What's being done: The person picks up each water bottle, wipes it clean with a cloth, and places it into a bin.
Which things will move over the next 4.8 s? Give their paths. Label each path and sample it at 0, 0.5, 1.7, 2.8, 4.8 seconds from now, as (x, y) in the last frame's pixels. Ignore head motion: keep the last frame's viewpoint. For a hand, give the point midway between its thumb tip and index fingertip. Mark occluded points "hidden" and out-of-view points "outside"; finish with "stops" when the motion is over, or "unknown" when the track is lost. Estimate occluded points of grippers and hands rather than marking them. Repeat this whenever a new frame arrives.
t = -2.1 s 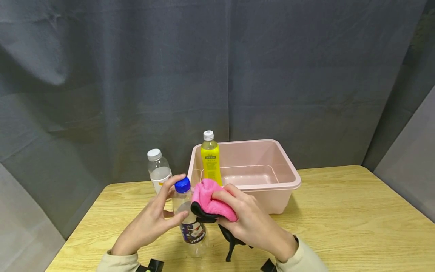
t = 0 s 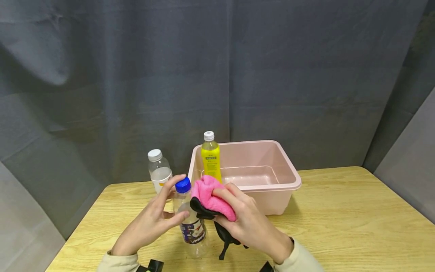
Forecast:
pink cloth with black trim: (213, 202) (218, 243) (214, 200) (219, 239) (218, 246)
right hand: (219, 204) (229, 245) (220, 201) (230, 242) (226, 247)

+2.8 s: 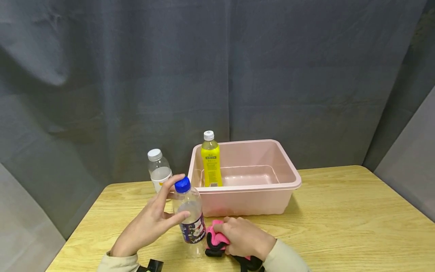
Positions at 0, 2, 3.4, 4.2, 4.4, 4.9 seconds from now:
pink cloth with black trim: (220, 239) (218, 246) (216, 198) (219, 238) (219, 239) (217, 221)
right hand: (230, 241) (227, 246) (221, 198) (228, 239) (231, 243) (224, 223)

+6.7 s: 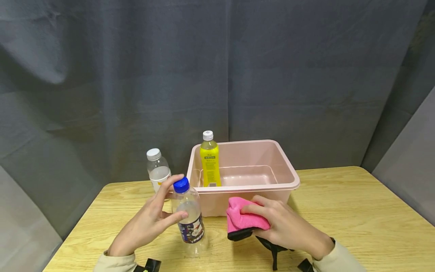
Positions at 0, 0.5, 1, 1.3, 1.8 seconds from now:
clear Pepsi bottle with blue cap: (189, 218) (189, 218) (182, 219) (178, 216) hidden
pink cloth with black trim: (247, 220) (253, 231) (254, 231) (254, 232) hidden
left hand: (194, 193) (193, 193) (180, 195) (165, 193) unknown
right hand: (251, 220) (256, 231) stops

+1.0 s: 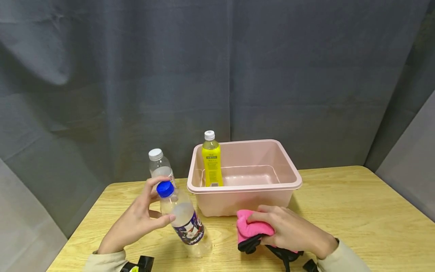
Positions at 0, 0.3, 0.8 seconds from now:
left hand: (181, 195) (167, 193) unknown

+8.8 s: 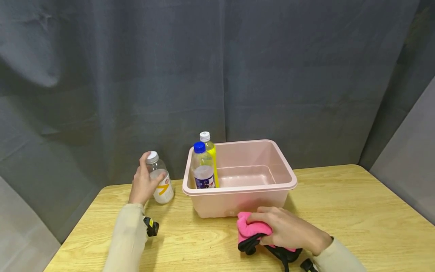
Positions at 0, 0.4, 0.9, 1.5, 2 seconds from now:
pink cloth with black trim: (256, 232) (255, 233) (254, 233) (253, 234) (247, 228)
clear bottle with white cap and white-orange label: (160, 178) (162, 190) (174, 216) (192, 233) (192, 234)
left hand: (165, 162) (168, 174) (180, 197) (200, 213) (201, 212)
right hand: (257, 232) (257, 233) (256, 233) (256, 234) (248, 229)

